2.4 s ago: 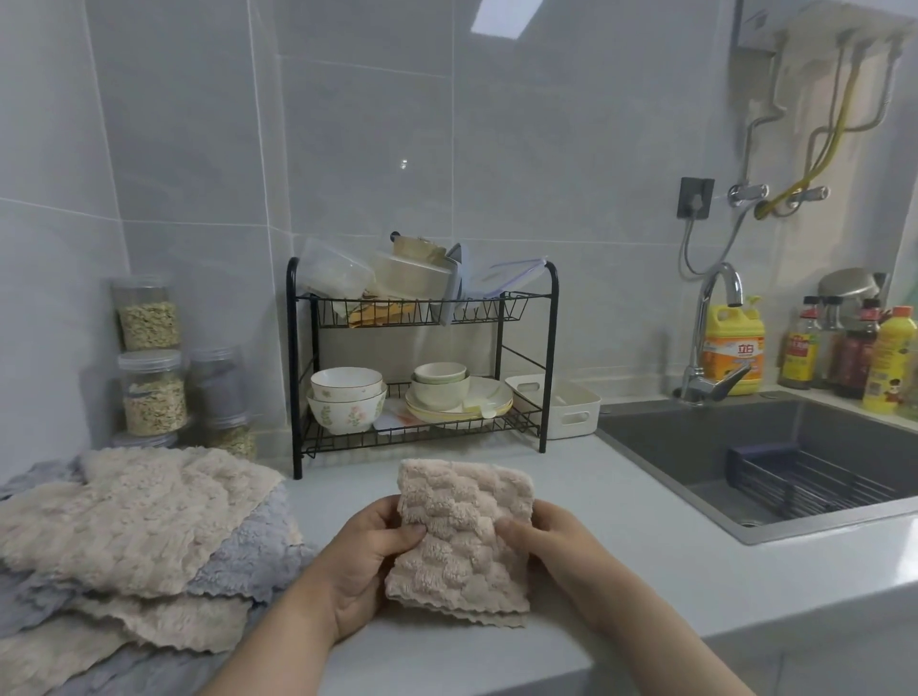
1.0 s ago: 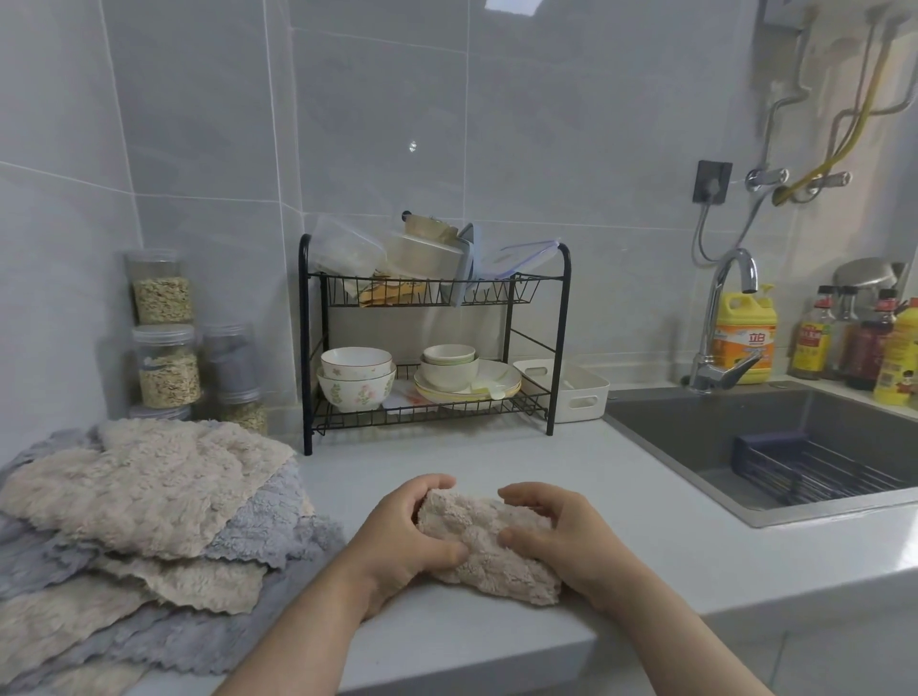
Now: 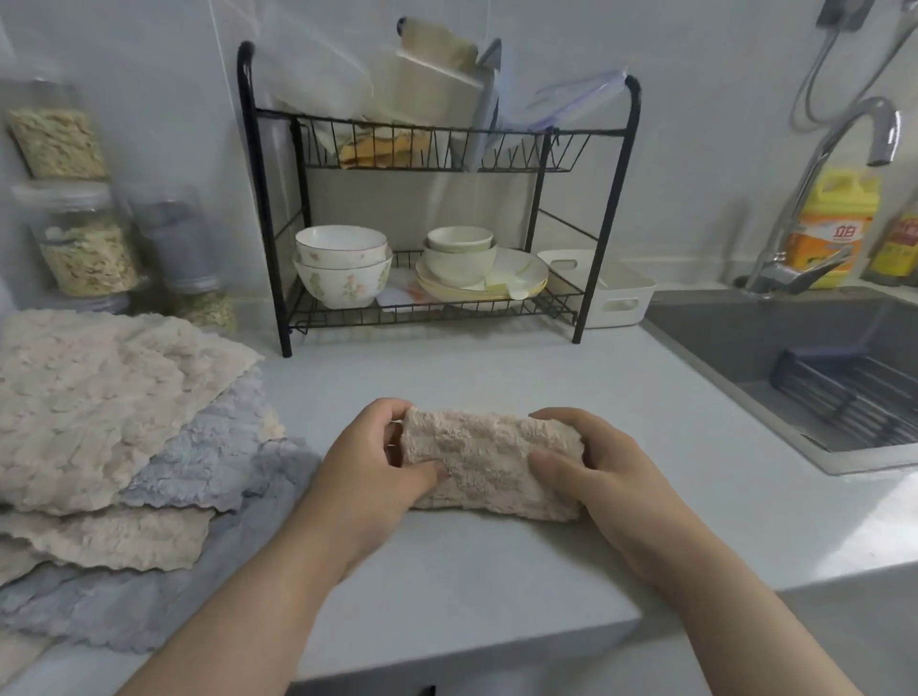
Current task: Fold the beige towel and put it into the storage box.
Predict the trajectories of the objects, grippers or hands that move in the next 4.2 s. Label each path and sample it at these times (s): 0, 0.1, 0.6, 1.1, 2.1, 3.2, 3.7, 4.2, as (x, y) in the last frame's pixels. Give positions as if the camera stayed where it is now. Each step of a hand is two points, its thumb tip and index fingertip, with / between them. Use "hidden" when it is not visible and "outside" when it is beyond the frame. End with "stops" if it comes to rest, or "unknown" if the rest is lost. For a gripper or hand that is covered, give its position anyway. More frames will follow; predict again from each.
beige textured towel: (488, 464) (489, 462) (474, 446) (557, 79) hidden hidden hidden hidden
left hand: (454, 467)/(435, 418) (447, 469)/(436, 425) (432, 472)/(422, 423) (489, 99)/(495, 95) unknown
right hand: (527, 455)/(525, 425) (527, 468)/(520, 428) (523, 469)/(504, 424) (648, 124)/(612, 107) unknown

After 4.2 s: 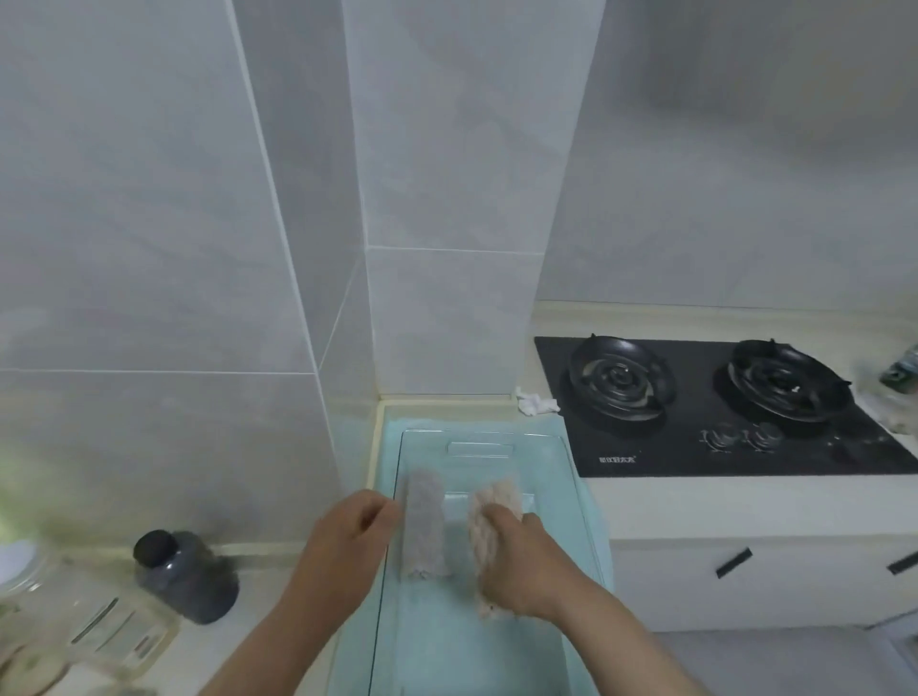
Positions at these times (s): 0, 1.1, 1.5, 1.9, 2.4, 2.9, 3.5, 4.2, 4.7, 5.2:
beige textured towel: (491, 538) (436, 511) (441, 508) (447, 540) (447, 540) (447, 540) hidden hidden hidden hidden
left hand: (391, 504)/(389, 533) (368, 535)/(392, 540) (354, 528)/(376, 539) (246, 485)/(282, 483) outside unknown
right hand: (488, 577)/(480, 503) (440, 506)/(441, 484) (441, 483)/(438, 490) (405, 465)/(411, 426) (330, 514)/(286, 448) unknown

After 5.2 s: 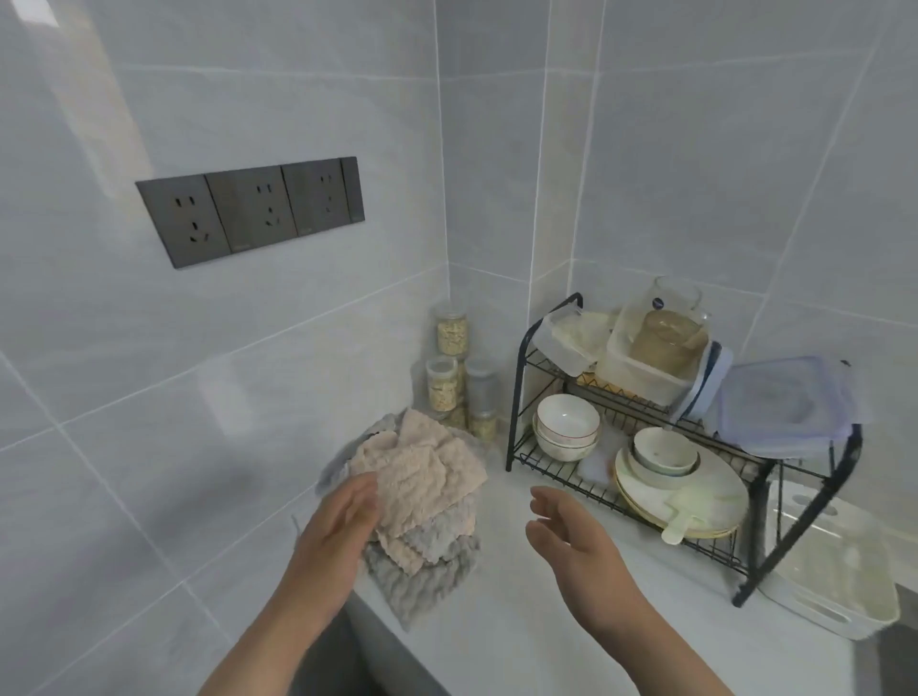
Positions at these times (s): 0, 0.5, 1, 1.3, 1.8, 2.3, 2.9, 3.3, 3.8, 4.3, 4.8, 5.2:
beige textured towel: (419, 471) (419, 471) (424, 490) (420, 480) (473, 456) (589, 494) (567, 636) (567, 636) (576, 643) (581, 642) (569, 642) (552, 664)
left hand: (388, 492)/(385, 471) (408, 409)/(421, 401) (418, 425)/(421, 428) (406, 418)/(403, 418) (423, 404)/(425, 401) (530, 435)/(531, 433) (503, 622)/(471, 618) (501, 655)/(542, 579) (553, 519)/(561, 510) (558, 523)/(550, 516) (543, 512)/(539, 515) (506, 557)/(501, 561)
right hand: (531, 525)/(528, 492) (476, 461)/(479, 449) (483, 463)/(474, 466) (499, 448)/(491, 454) (565, 463)/(556, 458) (732, 555)/(715, 548) outside outside/(636, 649) (694, 584)/(703, 602) (679, 589)/(690, 571) (694, 618)/(690, 622) (679, 685)/outside

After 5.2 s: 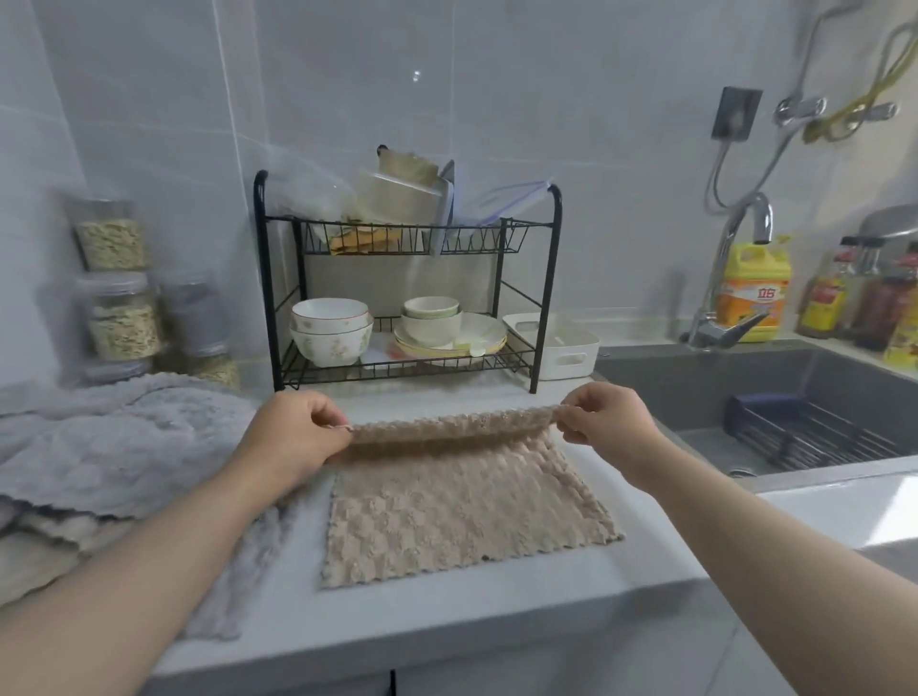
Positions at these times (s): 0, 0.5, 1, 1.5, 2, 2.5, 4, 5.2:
beige textured towel: (462, 495) (470, 513) (465, 517) (456, 508) (491, 511) (573, 492) (494, 502) (513, 470)
left hand: (348, 434)/(346, 437) (335, 542)/(345, 552) (344, 565)/(345, 584) (396, 539)/(397, 494) (436, 509)/(433, 459) (565, 530)/(535, 467) (354, 445)/(373, 438) (476, 452)/(489, 451)
right hand: (561, 414)/(567, 421) (613, 505)/(622, 509) (611, 527)/(606, 530) (567, 463)/(569, 430) (605, 490)/(571, 449) (665, 450)/(631, 421) (530, 449)/(525, 415) (555, 488)/(556, 462)

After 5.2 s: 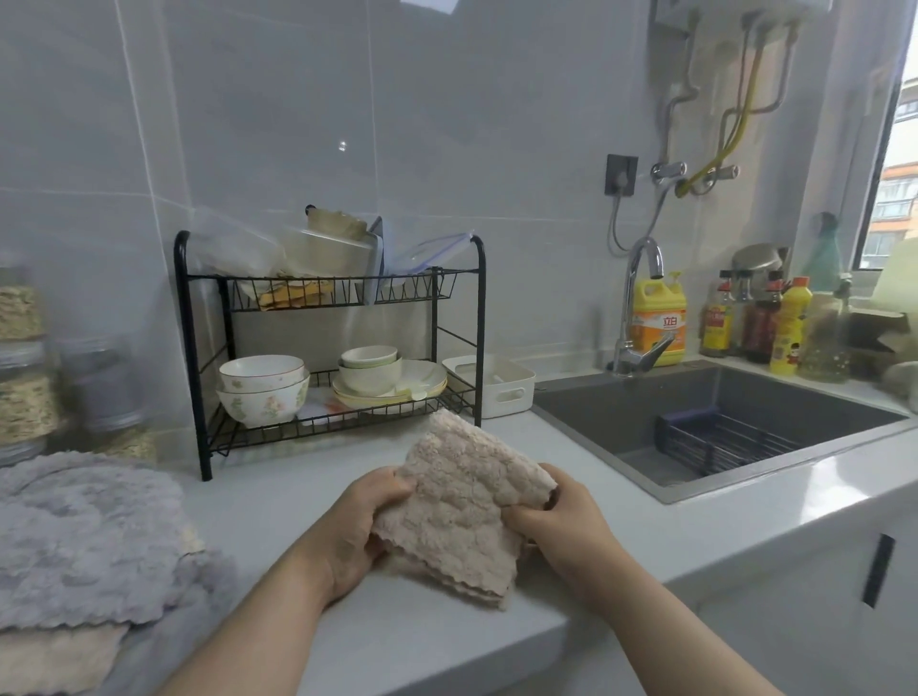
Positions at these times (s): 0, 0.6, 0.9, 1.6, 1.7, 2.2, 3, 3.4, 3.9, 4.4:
beige textured towel: (462, 505) (461, 500) (460, 507) (461, 520) (457, 519) (463, 509) (466, 495) (465, 493) (506, 390) (809, 179)
left hand: (424, 492)/(437, 490) (410, 505)/(427, 478) (392, 501)/(425, 489) (438, 539)/(430, 481) (437, 536)/(425, 485) (432, 521)/(424, 507) (427, 518)/(421, 477) (427, 520)/(421, 475) (460, 403)/(463, 379) (745, 205)/(709, 193)
right hand: (505, 518)/(503, 492) (510, 515)/(494, 476) (511, 516)/(490, 502) (497, 512)/(502, 469) (482, 528)/(493, 469) (500, 509)/(503, 474) (499, 517)/(506, 472) (504, 509)/(503, 473) (560, 402)/(543, 386) (873, 209)/(846, 170)

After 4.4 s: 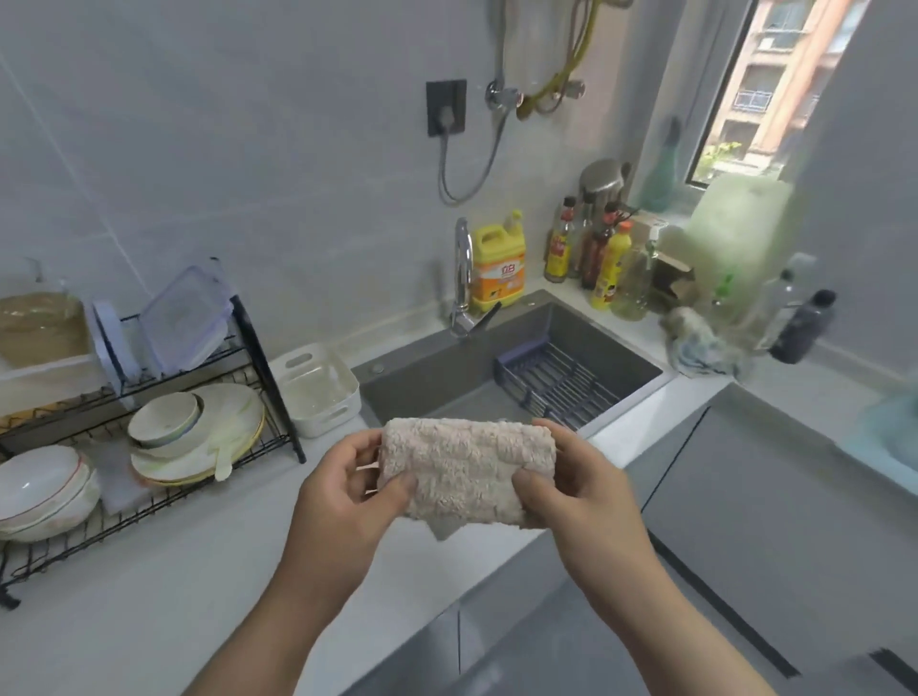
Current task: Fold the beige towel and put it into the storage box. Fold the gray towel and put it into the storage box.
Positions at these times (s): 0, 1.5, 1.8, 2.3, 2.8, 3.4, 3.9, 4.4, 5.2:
beige textured towel: (466, 471) outside outside outside outside outside outside outside outside
left hand: (419, 480)/(401, 439) outside outside outside outside outside outside outside outside
right hand: (522, 480)/(513, 430) outside outside outside outside outside outside outside outside

